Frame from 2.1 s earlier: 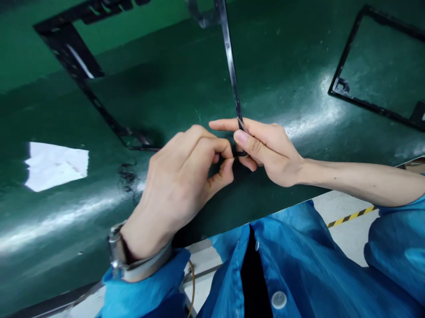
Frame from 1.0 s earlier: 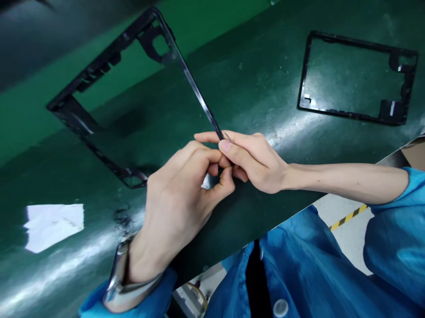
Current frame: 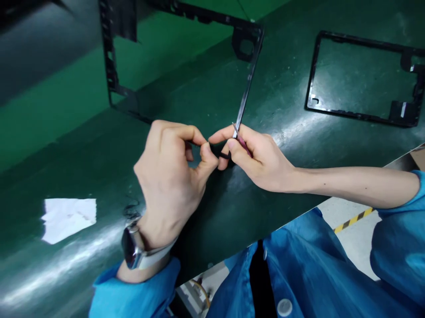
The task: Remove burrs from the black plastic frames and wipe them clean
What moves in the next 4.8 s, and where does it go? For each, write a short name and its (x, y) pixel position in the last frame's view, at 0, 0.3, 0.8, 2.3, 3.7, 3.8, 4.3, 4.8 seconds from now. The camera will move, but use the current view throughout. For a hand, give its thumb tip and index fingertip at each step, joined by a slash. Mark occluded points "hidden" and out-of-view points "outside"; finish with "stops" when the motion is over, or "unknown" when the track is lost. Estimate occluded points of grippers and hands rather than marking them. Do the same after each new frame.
black rectangular plastic frame: (179, 75) (194, 82) (182, 93) (173, 107) (161, 113) (159, 100) (173, 103) (166, 104)
small pink-handled deburring tool: (243, 144) (243, 135) (238, 141) hidden hidden hidden hidden hidden
left hand: (201, 143)/(201, 148) (206, 141)/(199, 148) (214, 156)/(223, 163) (222, 162)/(221, 159) (223, 166)/(222, 169) (222, 165)/(223, 169) (221, 163)/(220, 163) (222, 166)/(220, 168)
right hand: (219, 140)/(210, 141) (218, 137)/(208, 141) (218, 144)/(204, 145) (226, 138)/(210, 139) (227, 145)/(209, 143) (228, 143)/(209, 140) (228, 140)/(209, 136) (225, 140)/(207, 140)

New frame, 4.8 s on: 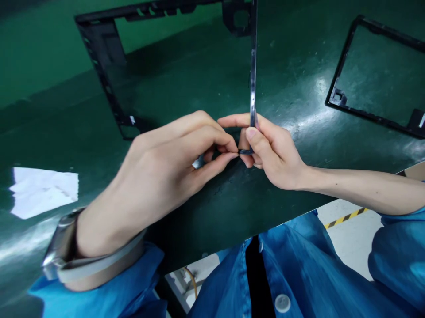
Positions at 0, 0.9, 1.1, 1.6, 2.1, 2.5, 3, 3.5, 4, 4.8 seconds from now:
black rectangular plastic frame: (178, 71) (163, 72) (165, 77) (185, 85) (190, 79) (174, 87) (151, 96) (164, 93) (113, 64) (156, 87)
small pink-handled deburring tool: hidden hidden hidden hidden hidden (267, 124) (268, 126) (270, 133) (272, 131) (274, 129)
left hand: (233, 154)/(230, 156) (229, 149)/(228, 153) (231, 149)/(229, 152) (224, 154)/(221, 158) (205, 149)/(197, 163) (217, 137)/(215, 137) (233, 136)/(232, 140) (236, 137)/(234, 148) (229, 138)/(236, 147) (238, 139)/(242, 148)
right hand: (241, 126)/(216, 123) (241, 122)/(219, 129) (240, 126)/(218, 133) (238, 127)/(216, 126) (240, 124)/(219, 122) (235, 112)/(234, 110) (244, 119)/(238, 131) (235, 123)/(237, 137) (235, 118)/(244, 138) (237, 115)/(244, 137)

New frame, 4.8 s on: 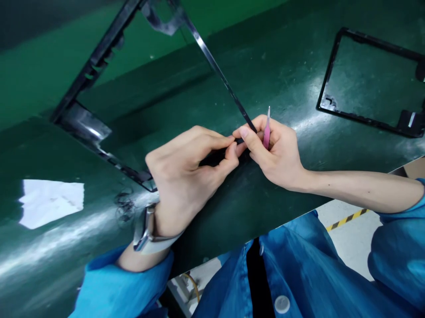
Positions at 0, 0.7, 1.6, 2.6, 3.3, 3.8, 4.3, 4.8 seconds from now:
black rectangular plastic frame: (156, 102) (166, 105) (161, 98) (165, 99) (172, 106) (166, 107) (168, 99) (180, 99)
small pink-handled deburring tool: (267, 134) (265, 135) (264, 136) (263, 128) (263, 125) (263, 125) (263, 124) (266, 121)
left hand: (234, 145)/(239, 153) (238, 143)/(237, 150) (231, 146)/(230, 149) (221, 140)/(227, 137) (221, 138)/(229, 147) (217, 138)/(220, 146) (223, 149)/(222, 144) (214, 157)/(211, 159)
right hand: (231, 123)/(240, 142) (234, 127)/(242, 144) (232, 127)/(249, 146) (237, 118)/(242, 142) (238, 116)/(231, 132) (240, 115)/(232, 132) (241, 116)/(233, 131) (242, 111)/(235, 126)

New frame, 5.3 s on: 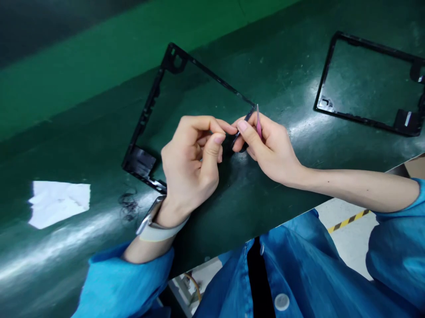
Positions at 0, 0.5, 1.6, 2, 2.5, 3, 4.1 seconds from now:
left hand: (226, 129)/(224, 138) (230, 139)/(232, 146) (223, 139)/(229, 146) (226, 148)/(223, 159) (219, 157)/(220, 157) (224, 150)/(226, 155) (219, 154)/(219, 156)
right hand: (231, 119)/(236, 138) (234, 123)/(232, 132) (237, 120)/(232, 131) (231, 122)/(230, 134) (234, 120)/(230, 132) (237, 119)/(233, 130) (236, 116)/(234, 124)

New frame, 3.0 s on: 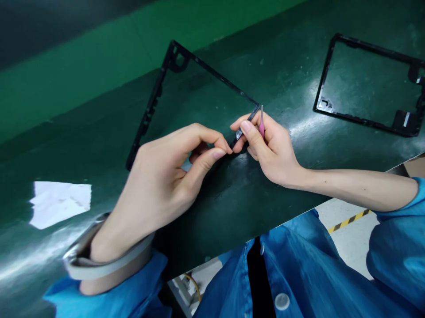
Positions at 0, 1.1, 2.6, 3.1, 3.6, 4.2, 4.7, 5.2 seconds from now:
black rectangular plastic frame: (189, 130) (196, 123) (197, 122) (197, 120) (194, 122) (196, 121) (194, 116) (189, 107)
small pink-handled deburring tool: (262, 128) (263, 126) (262, 125) (262, 125) (262, 126) (263, 125) (255, 130) (256, 136)
left hand: (224, 150)/(227, 155) (219, 154)/(220, 156) (215, 154)/(221, 160) (221, 150)/(227, 155) (221, 153)/(227, 160) (225, 147)/(228, 155) (235, 150)/(228, 173) (233, 151)/(230, 168)
right hand: (238, 120)/(233, 130) (236, 116)/(234, 125) (238, 116)/(237, 127) (235, 117)/(237, 127) (234, 120)/(237, 128) (240, 116)/(239, 127) (231, 127)/(233, 140) (230, 133)/(232, 142)

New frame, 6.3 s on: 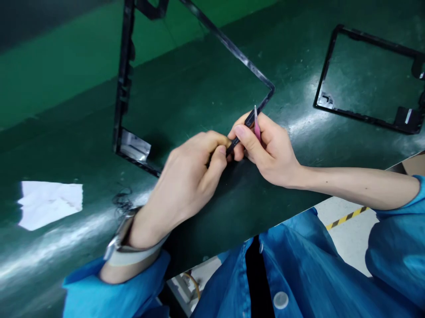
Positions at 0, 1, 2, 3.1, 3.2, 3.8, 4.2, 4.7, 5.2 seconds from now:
black rectangular plastic frame: (186, 97) (195, 101) (196, 101) (199, 98) (199, 98) (206, 99) (202, 99) (206, 102) (208, 100)
small pink-handled deburring tool: (257, 130) (259, 126) (259, 124) (260, 123) (260, 123) (262, 120) (263, 112) stops
left hand: (223, 147)/(230, 158) (218, 155)/(217, 162) (220, 152)/(222, 157) (225, 146)/(220, 141) (229, 150)/(227, 139) (228, 152)/(234, 154) (231, 151)/(234, 151) (224, 146)/(224, 150) (220, 156)/(222, 148)
right hand: (228, 126)/(229, 136) (232, 117)/(230, 134) (234, 116)/(230, 133) (238, 115)/(231, 131) (238, 115)/(232, 130) (238, 114)/(230, 131) (242, 106)/(238, 127) (245, 97)/(240, 126) (247, 97)/(238, 126)

